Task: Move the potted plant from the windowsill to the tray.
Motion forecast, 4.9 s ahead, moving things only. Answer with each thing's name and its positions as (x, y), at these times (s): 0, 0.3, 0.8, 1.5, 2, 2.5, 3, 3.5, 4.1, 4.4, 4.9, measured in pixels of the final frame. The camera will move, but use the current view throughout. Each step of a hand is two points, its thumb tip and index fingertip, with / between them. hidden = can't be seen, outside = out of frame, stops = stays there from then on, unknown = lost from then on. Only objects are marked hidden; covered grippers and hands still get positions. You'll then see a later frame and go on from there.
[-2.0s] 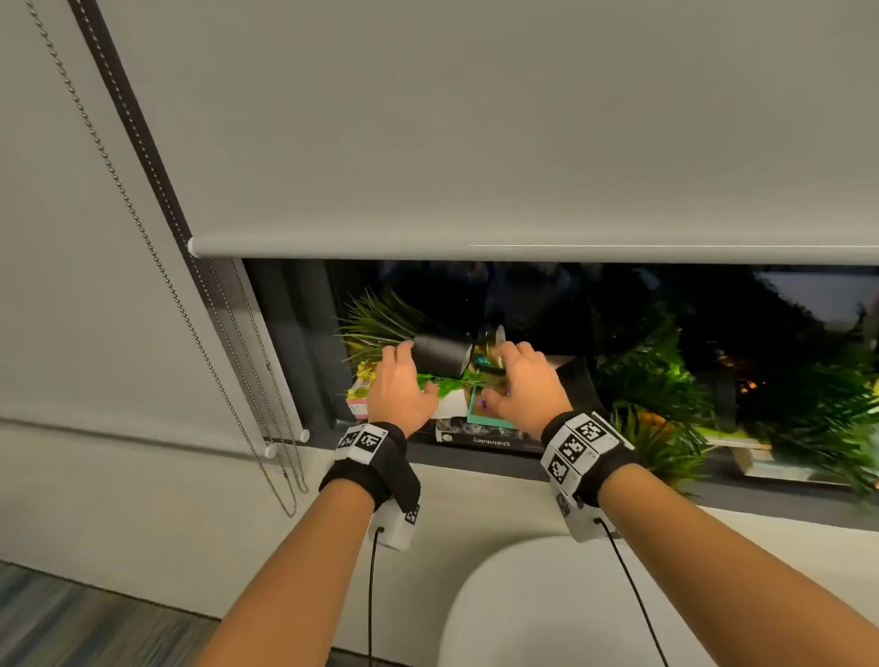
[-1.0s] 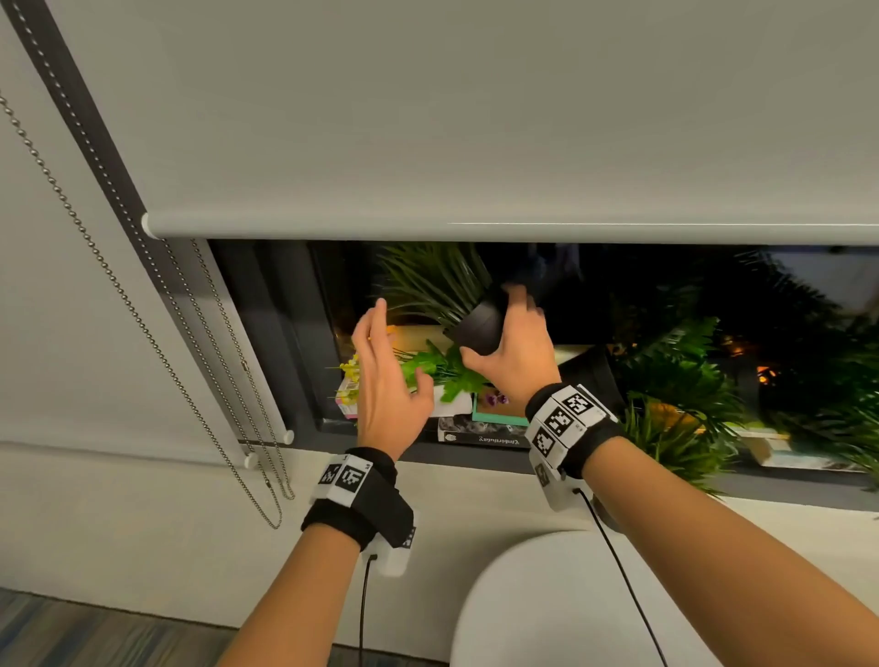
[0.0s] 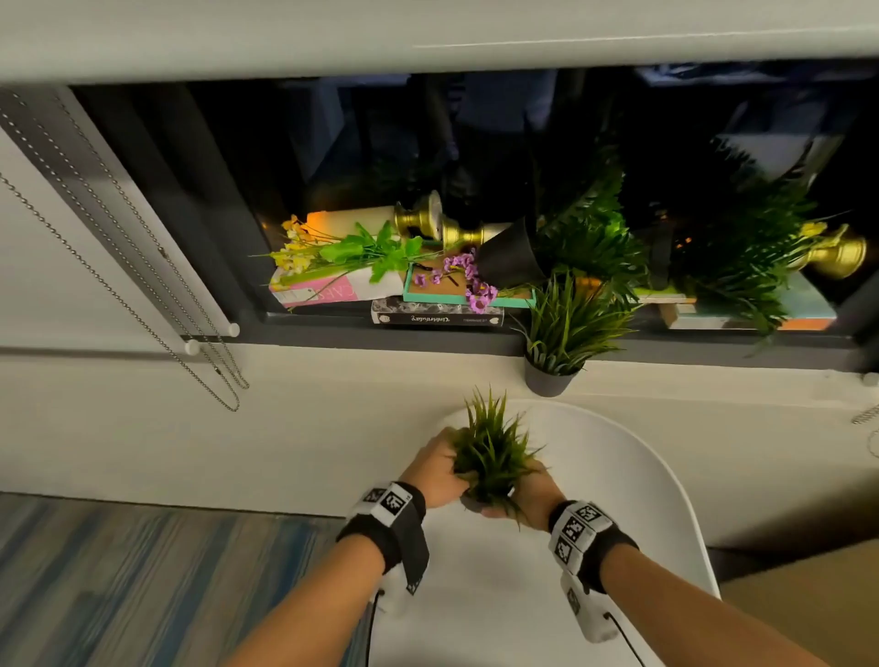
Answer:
potted spiky grass plant: (490, 457) (492, 474) (484, 469) stops
yellow flower bouquet: (350, 250) (350, 250) (350, 250) (327, 244) (338, 204) (404, 301) (565, 383) (599, 504) (595, 528) stops
left hand: (478, 475)/(482, 450) (483, 486)/(487, 464) (403, 337)/(411, 336) (355, 297)/(359, 280) (363, 276)/(361, 270) (445, 345)/(442, 340) (498, 414)/(503, 406) (493, 445)/(500, 439) (484, 394)/(491, 389) (486, 314)/(494, 306) (517, 282)/(530, 229)
right hand: (488, 474)/(486, 476) (480, 509)/(486, 462) (488, 354)/(469, 356) (373, 266)/(380, 237) (400, 255)/(397, 238) (438, 370)/(440, 328) (571, 436)/(577, 415) (575, 527)/(578, 547) (599, 491)/(613, 482) (577, 372)/(595, 378) (583, 328)/(602, 336)

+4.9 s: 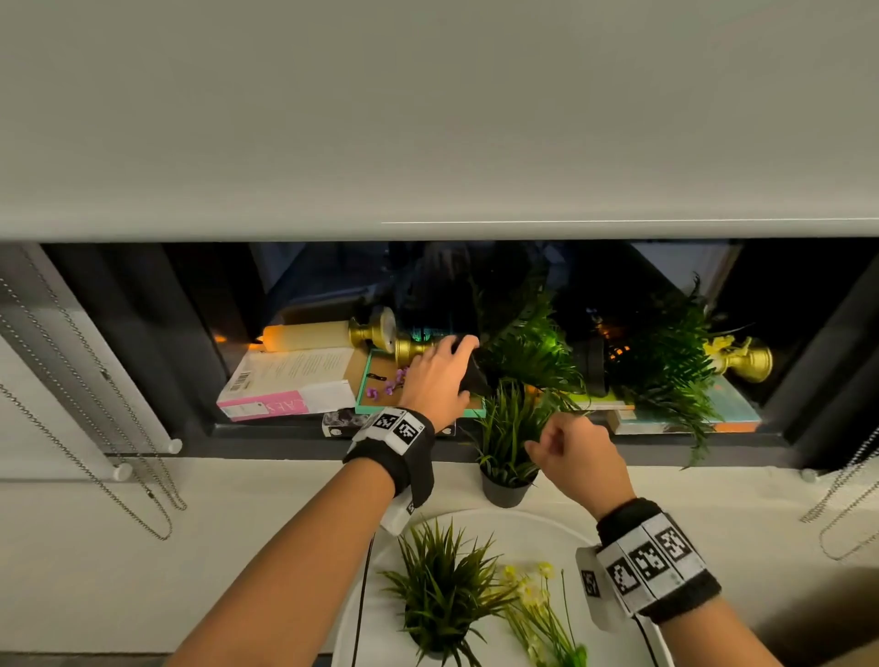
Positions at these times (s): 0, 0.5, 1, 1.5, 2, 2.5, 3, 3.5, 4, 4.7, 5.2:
potted fern: (519, 352) (490, 330) (452, 370) (533, 489) (559, 566) (508, 608) (499, 598) (508, 578) stops
potted spiky grass plant: (512, 440) (512, 440) (512, 440) (512, 440) (512, 440) (512, 440) (512, 440) (512, 440) (516, 438) (516, 440) (562, 403)
left hand: (464, 394)/(474, 345) (463, 378)/(437, 340) (449, 458)/(431, 418) (452, 584)/(447, 518) (411, 607)/(406, 606) (403, 598)/(408, 595) (404, 586)/(410, 597) (463, 499)/(467, 470) (476, 487)/(479, 450) (469, 476)/(476, 462) (497, 460)/(488, 435)
right hand: (528, 442)/(546, 451) (530, 426)/(542, 435) (458, 454)/(481, 420) (493, 567)/(493, 538) (505, 620)/(527, 590) (464, 657)/(481, 648) (487, 658)/(496, 605) (581, 525)/(577, 497) (500, 493)/(529, 455) (493, 493)/(511, 460) (527, 481)/(527, 453)

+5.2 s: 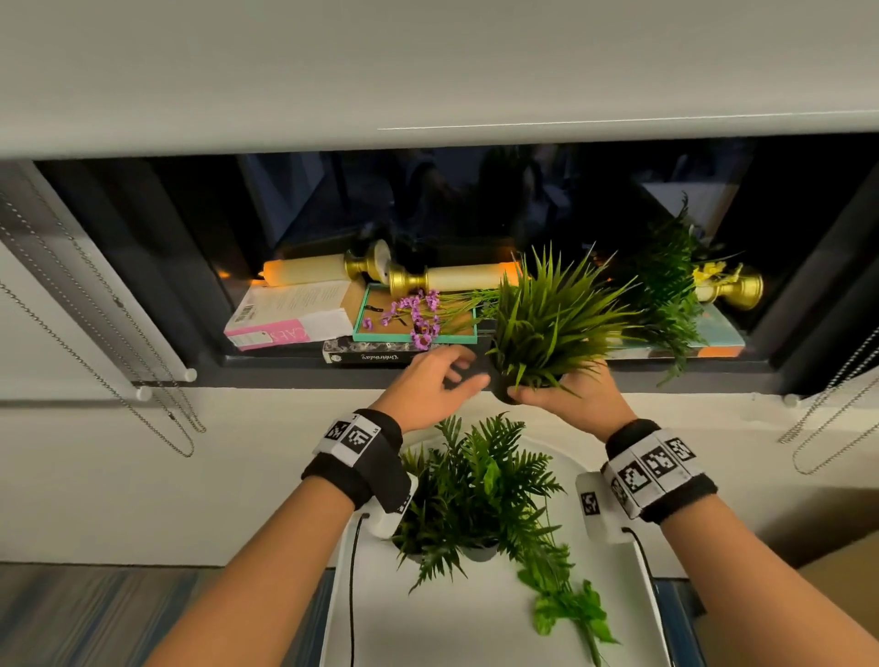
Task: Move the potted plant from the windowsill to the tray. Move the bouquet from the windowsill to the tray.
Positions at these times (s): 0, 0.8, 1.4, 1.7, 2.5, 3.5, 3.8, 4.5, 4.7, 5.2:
potted spiky grass plant: (549, 330) (368, 516) (390, 558) (397, 567) (401, 522) stops
potted fern: (659, 296) (659, 296) (659, 296) (659, 296) (659, 296) (635, 277) (643, 263) (671, 232) (675, 227) (669, 240)
left hand: (482, 375)/(476, 355) (347, 523)/(348, 534) (375, 555)/(372, 564) (377, 540)/(369, 548) (444, 374)/(452, 376) (522, 348)/(530, 323) (523, 350)/(531, 324) (517, 342)/(526, 319) (516, 338)/(524, 310) (511, 346)/(514, 320)
right hand: (508, 391)/(511, 370) (369, 555)/(367, 521) (405, 558)/(405, 555) (414, 547)/(404, 536) (525, 384)/(522, 377) (587, 305)/(587, 306) (606, 299)/(604, 301) (649, 286)/(645, 286) (662, 287)/(650, 284) (692, 296)/(677, 296)

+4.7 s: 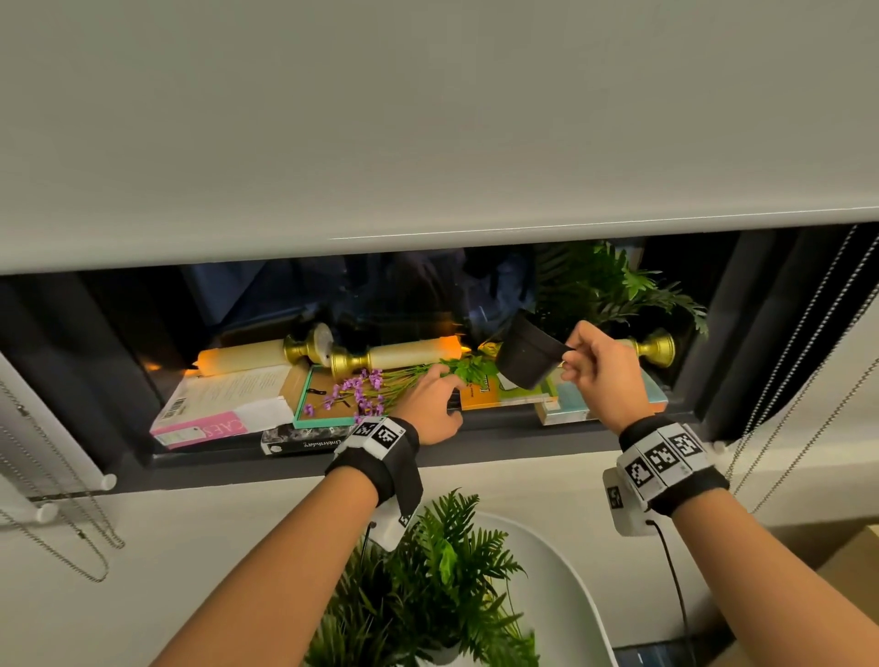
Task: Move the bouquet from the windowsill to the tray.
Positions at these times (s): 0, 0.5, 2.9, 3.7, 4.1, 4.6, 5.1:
potted fern: (584, 305) (581, 316) (385, 366) (408, 454) (445, 562) (477, 637) (497, 619)
yellow and white flower bouquet: hidden hidden (527, 289) (548, 348) (558, 361) (541, 387) (551, 383)
left hand: (458, 412)/(464, 384) (453, 422)/(455, 394) (370, 446)/(351, 410) (463, 550)/(442, 502) outside/(456, 613) outside (456, 634)/(456, 641)
right hand: (582, 357)/(570, 356) (609, 364)/(596, 365) (500, 321)/(513, 320) (513, 364)/(512, 367) (533, 391)/(524, 377) (516, 416)/(504, 409) (526, 413)/(517, 409)

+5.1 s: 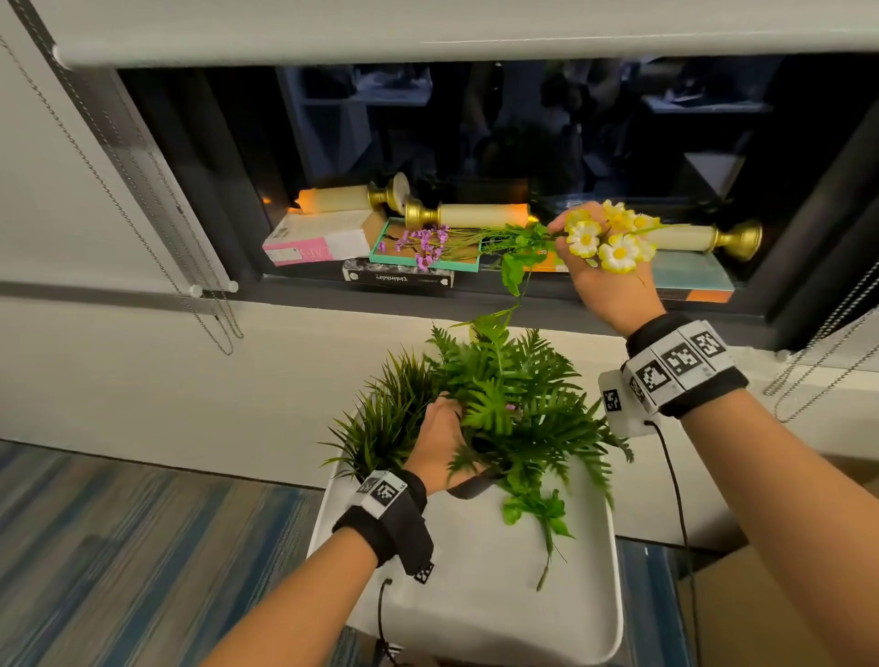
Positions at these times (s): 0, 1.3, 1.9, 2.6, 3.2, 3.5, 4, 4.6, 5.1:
potted fern: (508, 413) (490, 477) (479, 482) stops
yellow and white flower bouquet: (604, 241) (568, 302) (546, 440) (537, 432) (540, 343) (538, 303) (549, 326) (529, 376) (530, 324)
left hand: (474, 417)/(473, 426) (434, 474)/(450, 461) (443, 443)/(448, 414) (447, 420)/(490, 395) (442, 414)/(476, 398) (443, 414)/(473, 398) (443, 409)/(468, 400) (437, 409)/(455, 402) (438, 409)/(461, 402)
right hand: (565, 237)/(558, 237) (540, 301)/(538, 304) (541, 415)/(520, 417) (538, 420)/(527, 412) (528, 358)/(528, 360) (525, 331)/(525, 331) (544, 354)/(544, 356) (555, 386)/(537, 382) (565, 340)/(550, 320)

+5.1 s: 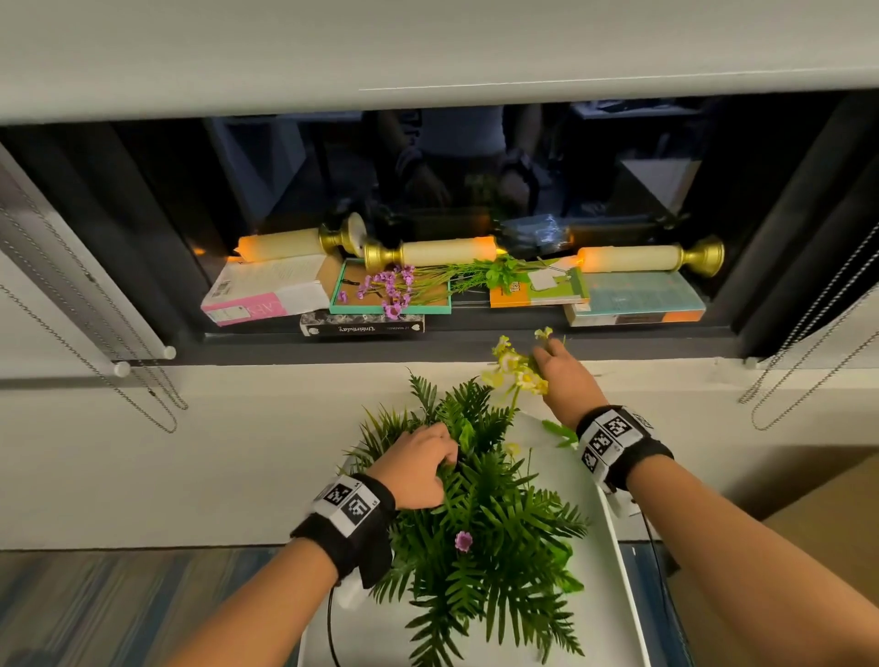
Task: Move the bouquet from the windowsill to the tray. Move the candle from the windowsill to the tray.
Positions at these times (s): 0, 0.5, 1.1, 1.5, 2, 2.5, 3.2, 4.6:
yellow and white flower bouquet: (518, 371) (545, 324) (525, 468) stops
candle with brass base: (298, 243) (298, 243) (298, 243) (298, 243) (298, 243) (298, 243) (293, 244) (324, 348)
candle with brass base: (433, 252) (433, 252) (433, 252) (433, 252) (433, 252) (433, 252) (425, 249) (479, 333)
left hand: (431, 480)/(454, 466) (433, 482)/(460, 466) (429, 482)/(456, 465) (431, 477)/(451, 467) (366, 375)/(377, 375) (344, 265)/(355, 245) (319, 254)/(332, 224) (368, 360)/(384, 321)
right hand: (553, 381)/(534, 359) (561, 358)/(551, 335) (538, 485)/(539, 476) (550, 438)/(548, 439) (487, 320)/(482, 313) (480, 277)/(476, 249) (449, 260)/(438, 232) (503, 350)/(509, 311)

